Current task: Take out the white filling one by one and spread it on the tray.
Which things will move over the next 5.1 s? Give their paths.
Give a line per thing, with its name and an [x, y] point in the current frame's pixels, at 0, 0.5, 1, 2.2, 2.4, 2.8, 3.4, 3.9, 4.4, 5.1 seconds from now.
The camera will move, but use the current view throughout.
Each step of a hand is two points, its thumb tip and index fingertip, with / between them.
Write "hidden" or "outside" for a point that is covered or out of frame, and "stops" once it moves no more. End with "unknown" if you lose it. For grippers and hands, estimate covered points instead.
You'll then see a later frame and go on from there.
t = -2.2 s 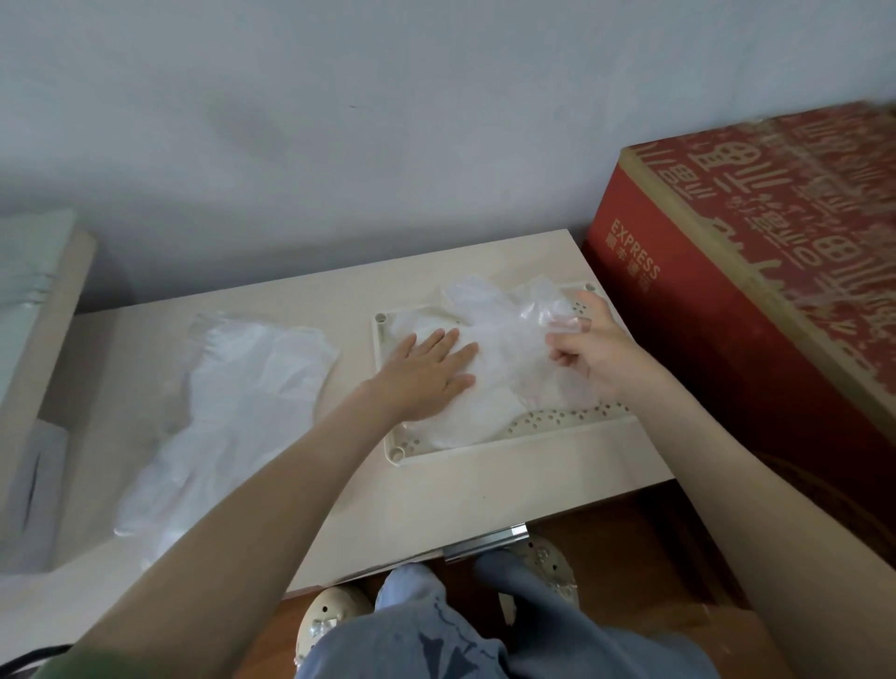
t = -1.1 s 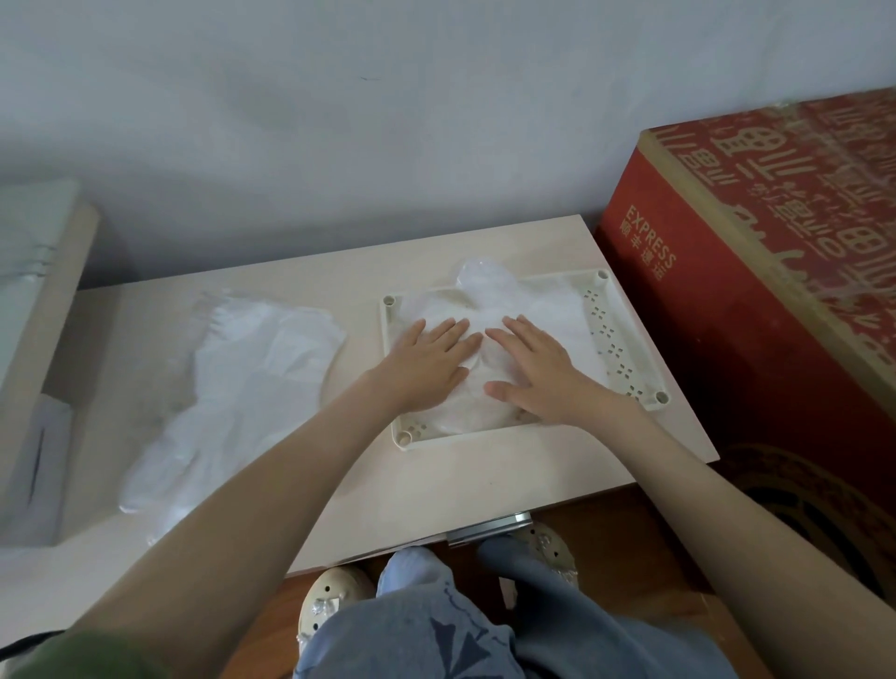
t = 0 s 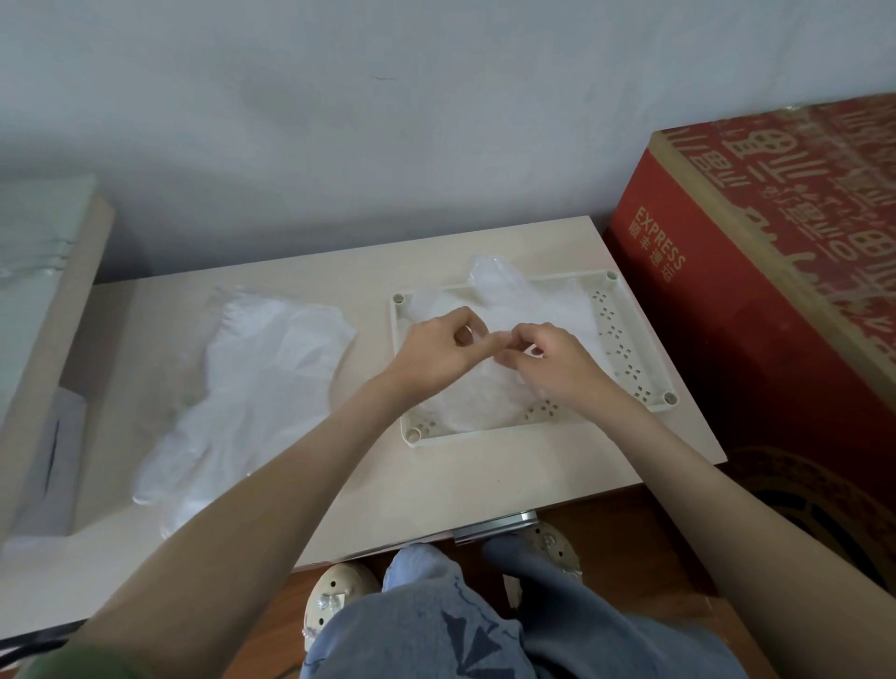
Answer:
translucent white plastic glove: hidden hidden hidden hidden hidden hidden [264, 398] [266, 403] [328, 358] [391, 353]
left hand: [509, 337]/[487, 348] [471, 337]/[479, 331] [488, 332]/[479, 338] [483, 420]/[487, 338] [483, 424]/[483, 335] [487, 347]/[469, 320] [297, 426]/[265, 421] [234, 402]/[242, 411] [349, 364]/[347, 366] [374, 258]/[389, 260]
right hand: [496, 352]/[499, 359] [500, 350]/[500, 359] [499, 346]/[498, 355] [497, 402]/[494, 348] [522, 357]/[527, 318] [523, 353]/[535, 305] [439, 391]/[435, 348] [335, 409]/[349, 389] [290, 291]/[311, 336] [449, 280]/[437, 285]

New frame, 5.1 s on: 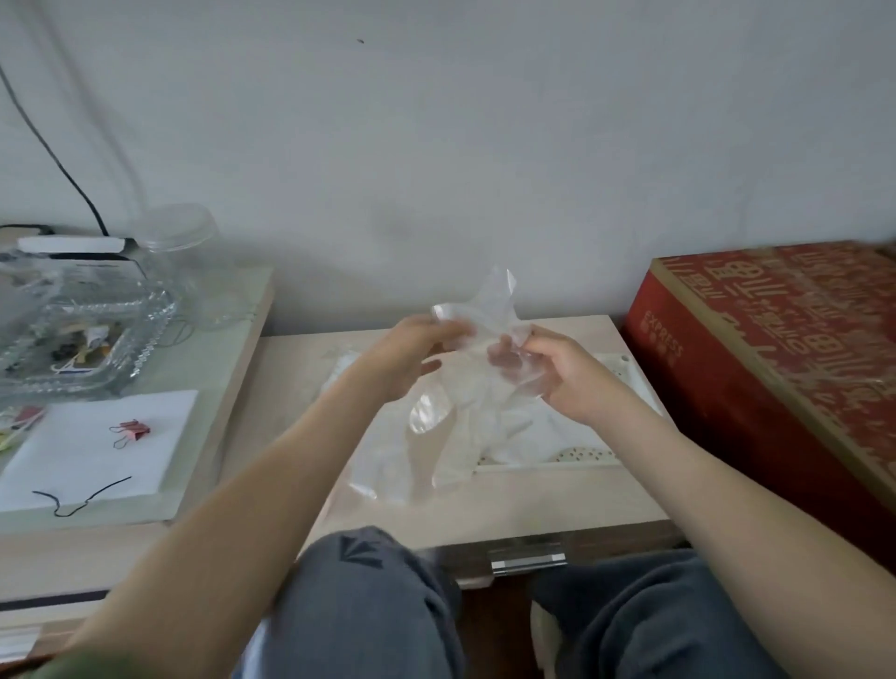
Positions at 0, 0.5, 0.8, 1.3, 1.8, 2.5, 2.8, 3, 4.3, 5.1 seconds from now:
translucent white plastic glove: [469, 385] [516, 393] [528, 385] [526, 376] [531, 398] [549, 376] [544, 400] stops
left hand: [469, 321]/[476, 325] [511, 355]/[505, 359] [496, 352]/[478, 349] [493, 320]/[474, 337] [489, 368]/[490, 375] [526, 352]/[528, 381] [512, 381]/[509, 387] [508, 379]/[504, 381] [547, 386]/[539, 389] [523, 332]/[530, 378]
right hand: [512, 339]/[507, 340] [562, 357]/[547, 363] [586, 368]/[581, 370] [589, 345]/[580, 351] [583, 374]/[583, 380] [613, 331]/[591, 342] [607, 369]/[589, 381] [602, 382]/[593, 392] [601, 389]/[595, 385] [596, 370]/[584, 374]

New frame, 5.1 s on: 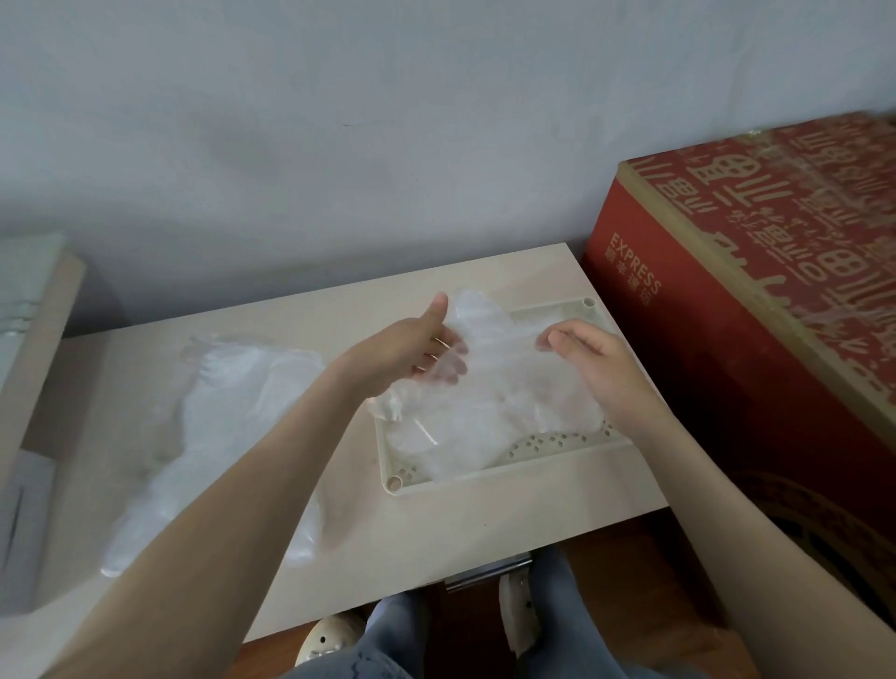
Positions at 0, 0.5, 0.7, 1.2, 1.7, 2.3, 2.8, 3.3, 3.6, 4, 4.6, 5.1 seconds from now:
translucent white plastic glove: [487, 385] [490, 382] [490, 384] [490, 374] [512, 342] [493, 376] [482, 386] [495, 378] [486, 386] stops
left hand: [447, 295]/[464, 354] [483, 352]/[471, 352] [477, 352]/[448, 351] [434, 347]/[431, 333] [438, 318]/[457, 332] [422, 324]/[455, 375] [411, 325]/[392, 312] [498, 418]/[486, 354] [497, 420]/[485, 354] [497, 424]/[468, 339] [355, 366]/[348, 346] [263, 472]/[256, 477]
right hand: [551, 335]/[536, 343] [546, 315]/[537, 336] [543, 320]/[538, 341] [549, 330]/[566, 350] [561, 267]/[569, 287] [559, 300]/[560, 317] [548, 337]/[544, 341] [566, 339]/[564, 333] [538, 354]/[527, 306] [490, 371]/[498, 327] [517, 360]/[509, 321] [424, 416]/[412, 394]

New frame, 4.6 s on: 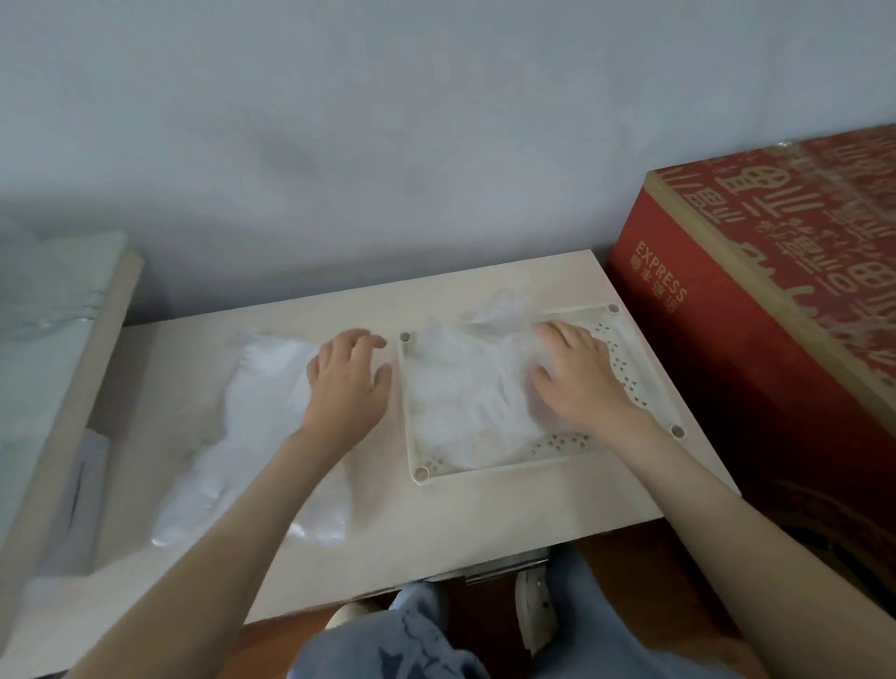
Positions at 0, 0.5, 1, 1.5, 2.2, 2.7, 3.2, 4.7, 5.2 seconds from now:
translucent white plastic glove: hidden [275, 431] [252, 458] [450, 335] [503, 372] [488, 378] [501, 374] [501, 366] [522, 372]
left hand: [385, 362]/[379, 342] [296, 458]/[289, 463] [241, 397]/[249, 424] [475, 404]/[499, 391] [491, 335]/[479, 334] [499, 348]/[504, 325] [495, 332]/[495, 307] [423, 289]/[412, 305] [550, 374]/[538, 339]
right hand: [540, 362]/[533, 324] [451, 411]/[438, 390] [358, 381]/[372, 406] [441, 310]/[417, 314] [576, 308]/[538, 317] [512, 309]/[545, 278] [555, 342]/[527, 324] [554, 317]/[554, 332] [576, 339]/[582, 357]

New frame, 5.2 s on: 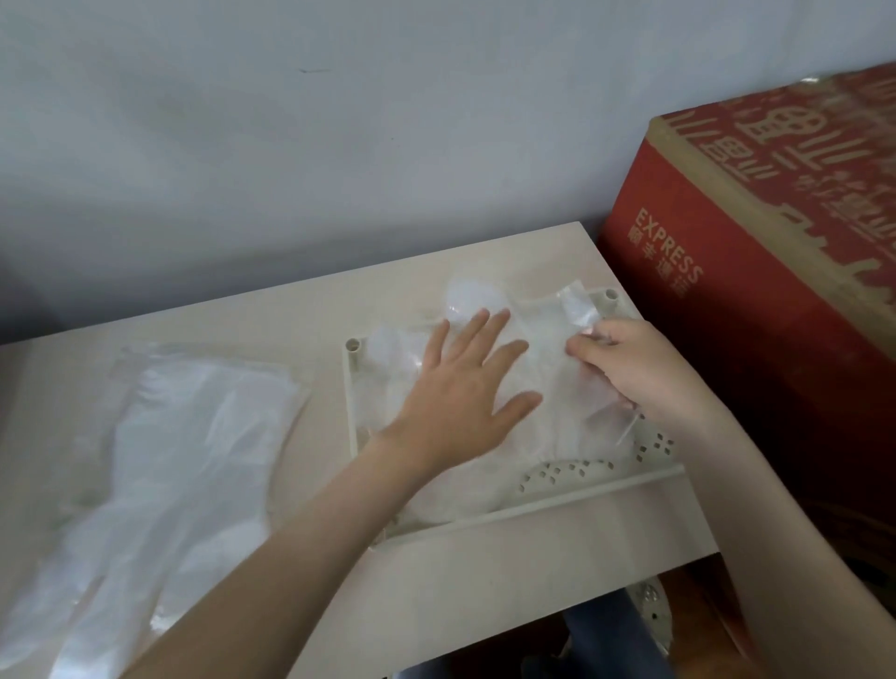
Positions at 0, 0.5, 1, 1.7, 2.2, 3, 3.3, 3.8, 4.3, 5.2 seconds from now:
translucent white plastic glove: [504, 385] [505, 388] [496, 402] [496, 402] [496, 402] [496, 402] hidden hidden hidden hidden
translucent white plastic glove: hidden hidden hidden [179, 496] [176, 489] [337, 430] [364, 446] [366, 452] [383, 468] [419, 469]
left hand: [540, 390]/[523, 339] [542, 435]/[532, 348] [536, 431]/[517, 346] [243, 501]/[215, 463] [141, 507]/[172, 503] [298, 411]/[303, 356] [312, 359]/[349, 402] [350, 392]/[336, 389] [402, 372]/[416, 373] [408, 333]/[389, 354]
right hand: [571, 338]/[579, 361] [582, 371]/[604, 393] [512, 375]/[527, 324] [347, 442]/[349, 392] [250, 455]/[300, 469] [357, 346]/[333, 352] [409, 336]/[370, 359] [453, 325]/[428, 329] [473, 387]/[434, 411] [509, 372]/[470, 382]

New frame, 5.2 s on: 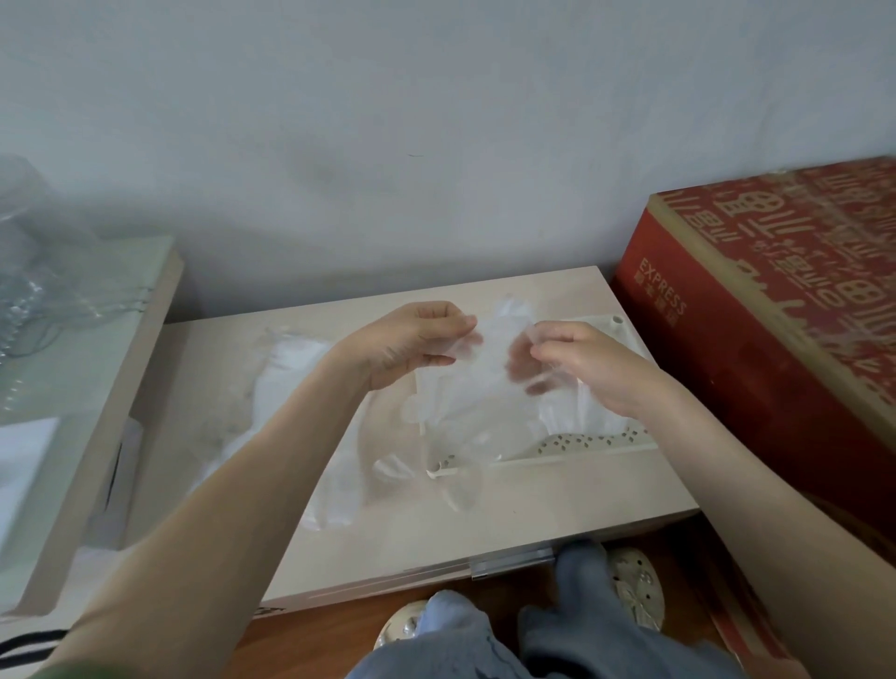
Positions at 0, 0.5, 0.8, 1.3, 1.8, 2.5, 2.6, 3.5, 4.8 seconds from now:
translucent white plastic glove: [476, 406] [491, 394] [504, 382] [520, 378] [520, 387] [520, 384] [522, 383] [531, 381] [532, 382]
left hand: [476, 320]/[463, 331] [492, 339]/[478, 354] [457, 290]/[464, 308] [511, 327]/[527, 352] [487, 373]/[491, 363] [487, 325]/[484, 299] [523, 335]/[538, 287] [537, 355]/[521, 313] [531, 449]/[534, 375]
right hand: [536, 354]/[510, 360] [557, 332]/[537, 346] [581, 337]/[559, 348] [576, 324]/[553, 335] [574, 336]/[562, 344] [590, 350]/[570, 342] [592, 354]/[567, 344] [604, 357]/[586, 370] [620, 355]/[625, 389]

